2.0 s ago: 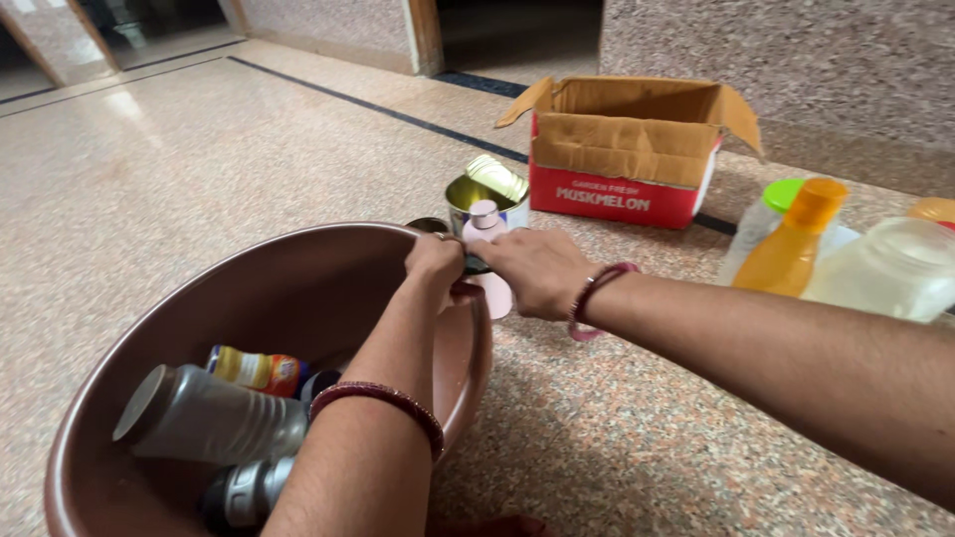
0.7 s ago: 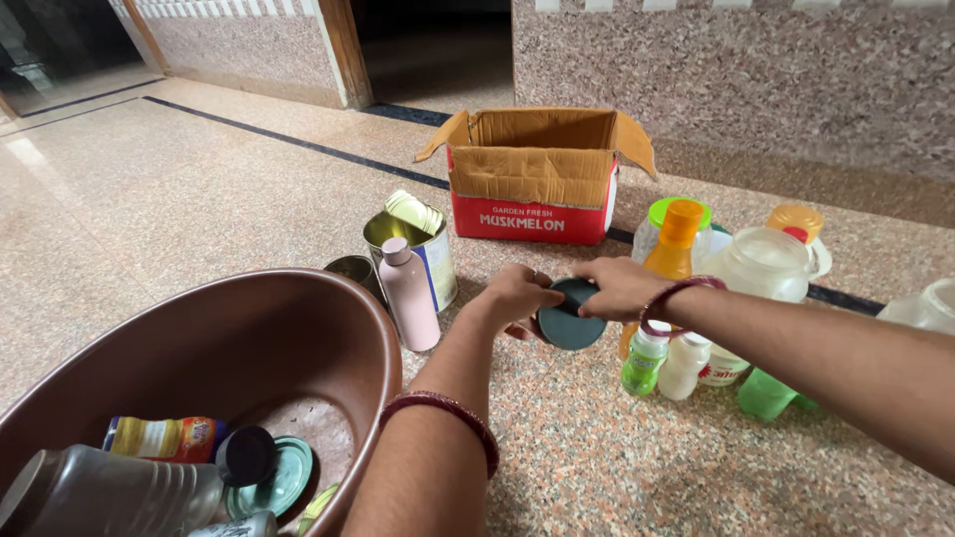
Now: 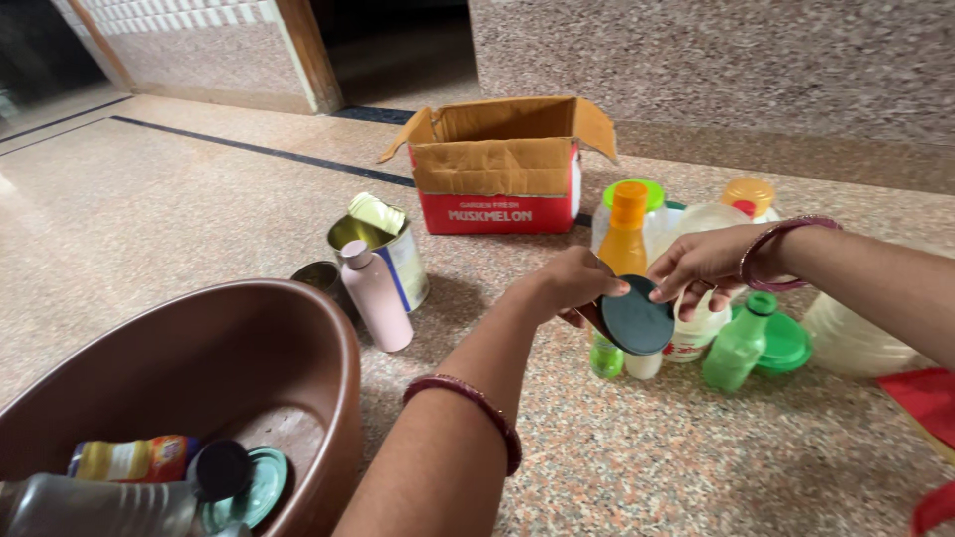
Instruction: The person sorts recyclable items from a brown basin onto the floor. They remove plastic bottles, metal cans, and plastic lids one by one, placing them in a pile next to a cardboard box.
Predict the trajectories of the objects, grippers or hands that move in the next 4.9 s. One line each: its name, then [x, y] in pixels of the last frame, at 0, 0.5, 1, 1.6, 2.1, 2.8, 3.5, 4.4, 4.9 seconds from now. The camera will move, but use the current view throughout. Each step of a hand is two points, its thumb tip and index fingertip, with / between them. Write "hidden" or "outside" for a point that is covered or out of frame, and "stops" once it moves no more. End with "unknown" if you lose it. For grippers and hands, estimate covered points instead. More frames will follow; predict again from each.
dark green round plastic lid: [637, 315] [778, 300] [887, 326] [824, 312] hidden hidden [783, 362] stops
left hand: [625, 288]/[620, 294] [742, 316]/[727, 281] [802, 295]/[807, 284] [808, 304]/[819, 291] [777, 320]/[786, 308] [781, 338]/[779, 324] [789, 320]/[787, 308] [731, 312]/[742, 302] [623, 324]/[649, 314]
right hand: [654, 299]/[651, 306] [764, 267]/[780, 277] [871, 302]/[888, 288] [825, 280]/[833, 274] [793, 307]/[793, 294] [791, 339]/[794, 322] [790, 311]/[799, 306] [768, 303]/[774, 305] [672, 316]/[677, 315]

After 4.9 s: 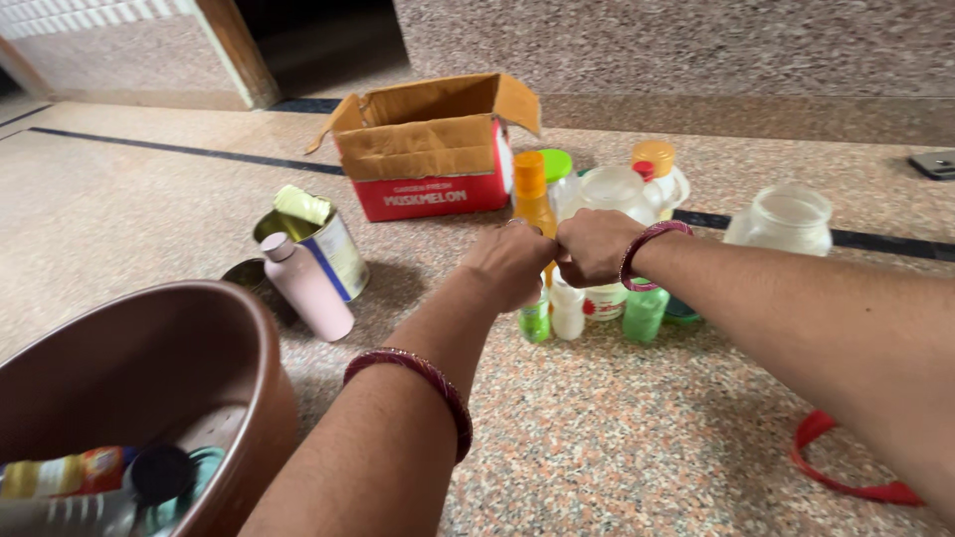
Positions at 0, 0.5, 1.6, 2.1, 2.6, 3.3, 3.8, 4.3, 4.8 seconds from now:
gold metal can lid: hidden hidden [202, 502] [202, 502] [202, 502] [199, 508] [204, 509] [194, 515] [168, 476]
left hand: [525, 275]/[550, 264] [424, 285]/[439, 290] [185, 357]/[183, 361] [141, 447]/[156, 428] [170, 492]/[190, 470] [226, 524]/[235, 484] outside/[236, 477] [218, 529]/[222, 492] [192, 482]/[190, 467]
right hand: [571, 265]/[578, 264] [463, 284]/[482, 279] [177, 351]/[195, 355] [160, 411]/[177, 404] [218, 467]/[216, 461] [250, 488]/[262, 466] [256, 492]/[262, 475] [245, 484]/[238, 486] [218, 447]/[220, 427]

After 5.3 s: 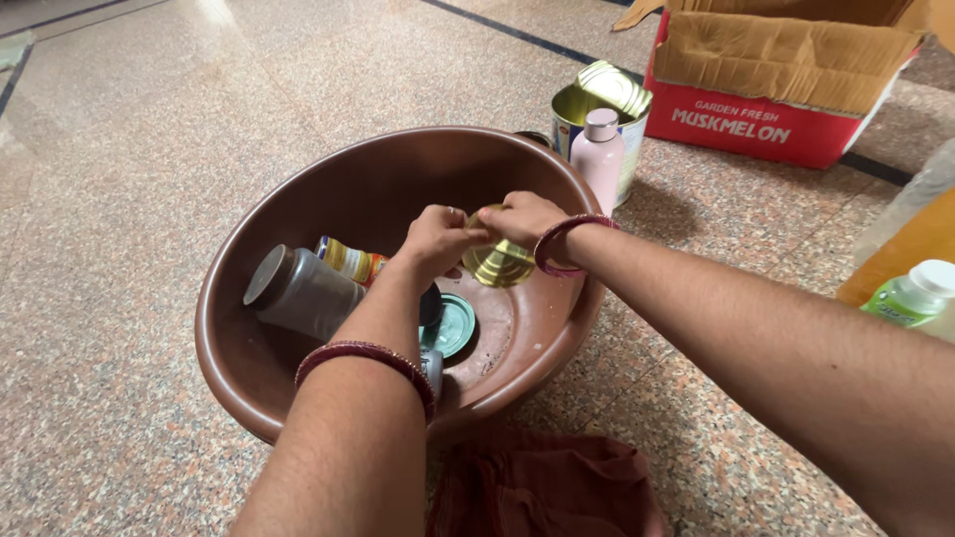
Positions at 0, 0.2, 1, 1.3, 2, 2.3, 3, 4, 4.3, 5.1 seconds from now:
gold metal can lid: [498, 254] [509, 243] [642, 202] [684, 207] [705, 208] [697, 226] [697, 233] [703, 223] [699, 209] [695, 217]
left hand: [489, 235]/[479, 240] [499, 207]/[491, 213] [617, 151]/[590, 166] [655, 144]/[616, 166] [661, 179]/[646, 184] [670, 200]/[648, 203] [664, 212]/[637, 219] [653, 165]/[643, 201] [642, 150]/[639, 195] [661, 215]/[647, 205]
right hand: [483, 212]/[499, 222] [487, 187]/[499, 216] [634, 143]/[625, 167] [662, 148]/[649, 176] [691, 193]/[686, 213] [688, 239]/[693, 232] [687, 230]/[701, 227] [691, 171]/[681, 225] [680, 195]/[679, 227] [690, 231]/[690, 215]

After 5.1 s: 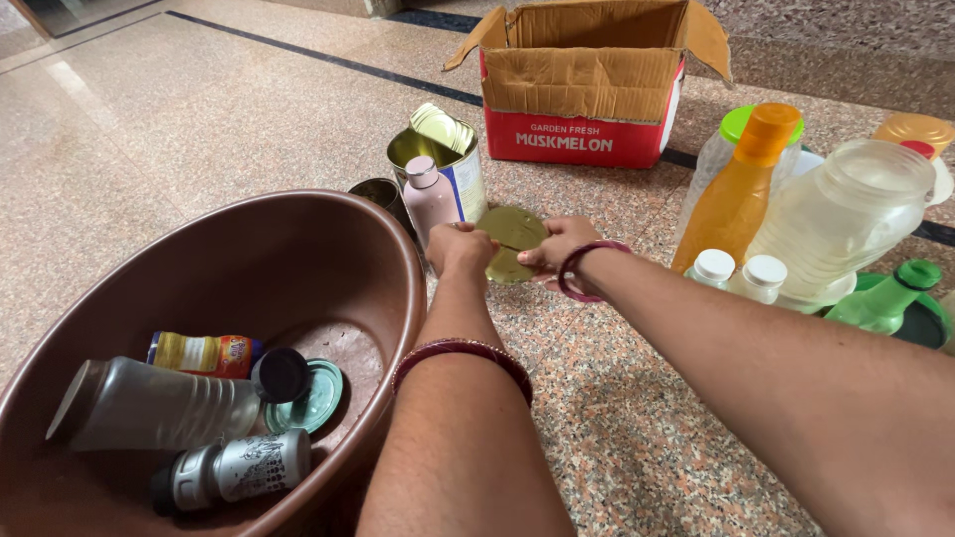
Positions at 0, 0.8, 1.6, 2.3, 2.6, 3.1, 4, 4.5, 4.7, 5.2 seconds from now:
left hand: [491, 243]/[479, 235] [466, 257]/[467, 260] [474, 267]/[459, 262] [479, 262]/[473, 252] [479, 257]/[471, 245] [488, 236]/[483, 222] [391, 214]/[390, 209] [292, 279]/[288, 277] [271, 304]/[267, 298] [260, 337]/[257, 326]
right hand: [519, 254]/[521, 238] [518, 258]/[525, 259] [513, 254]/[511, 254] [499, 272]/[496, 269] [491, 268]/[499, 254] [490, 248]/[492, 254] [416, 223]/[407, 216] [326, 263]/[320, 254] [292, 286]/[284, 278] [275, 334]/[263, 332]

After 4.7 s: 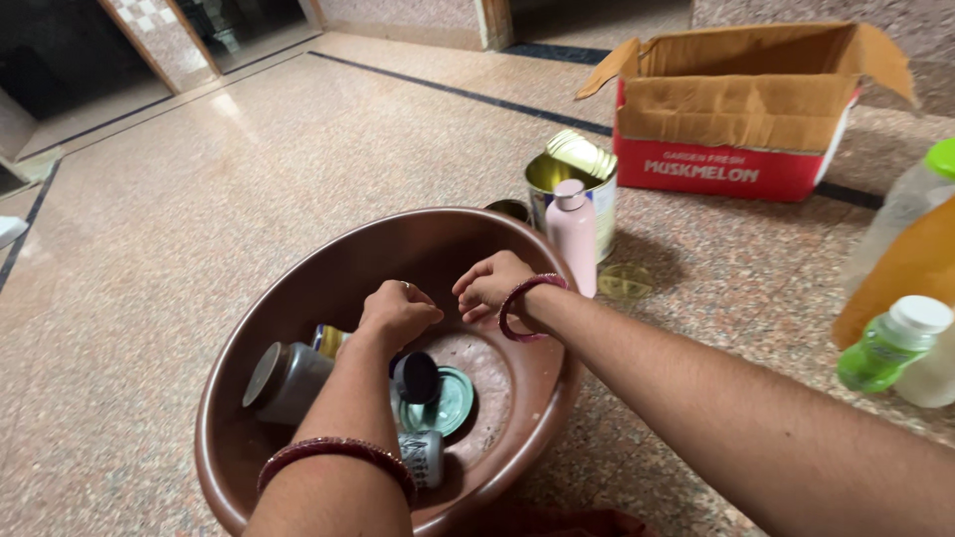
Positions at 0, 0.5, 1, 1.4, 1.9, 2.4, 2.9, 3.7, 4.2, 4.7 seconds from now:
black round jar cap: [416, 377] [420, 380] [423, 389] [432, 399] [438, 364] [460, 298] [523, 256] [636, 279] [706, 285] [751, 296]
left hand: [439, 316]/[433, 310] [417, 345]/[411, 335] [407, 355]/[405, 350] [423, 348]/[405, 361] [428, 292]/[417, 327] [439, 238]/[451, 269] [519, 193]/[533, 216] [662, 181]/[656, 230] [739, 222]/[735, 284] [791, 258]/[774, 283]
right hand: [460, 301]/[452, 293] [430, 344]/[418, 340] [411, 389]/[418, 379] [411, 388]/[414, 386] [425, 338]/[423, 340] [463, 353]/[457, 250] [523, 316]/[529, 217] [666, 346]/[674, 239] [740, 342]/[727, 298] [776, 287]/[769, 278]

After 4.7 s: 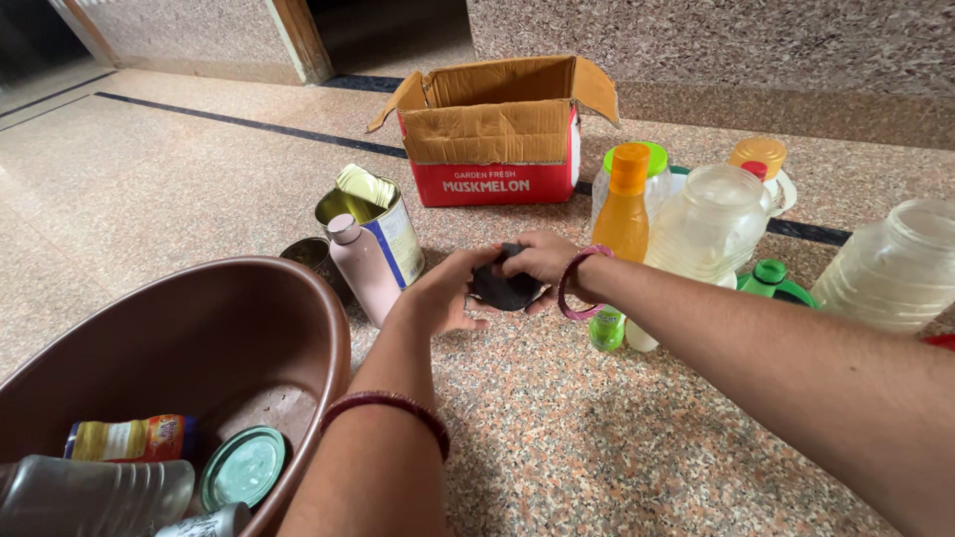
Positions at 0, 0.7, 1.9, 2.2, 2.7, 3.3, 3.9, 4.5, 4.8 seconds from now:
black round jar cap: [507, 279] [491, 290] [611, 325] [646, 286] [802, 306] [789, 359] [781, 358] [775, 357] hidden
left hand: [496, 245]/[503, 267] [493, 273]/[475, 285] [600, 282]/[590, 311] [669, 237]/[644, 253] [819, 247]/[774, 266] [836, 364]/[810, 358] [827, 390]/[784, 382] [805, 395]/[760, 376] [784, 386]/[762, 379]
right hand: [499, 270]/[502, 263] [484, 335]/[484, 268] [576, 329]/[588, 310] [624, 273]/[631, 260] [772, 307]/[792, 293] [787, 329]/[790, 346] [793, 352]/[799, 348] [780, 379]/[794, 381] [749, 390]/[759, 397]

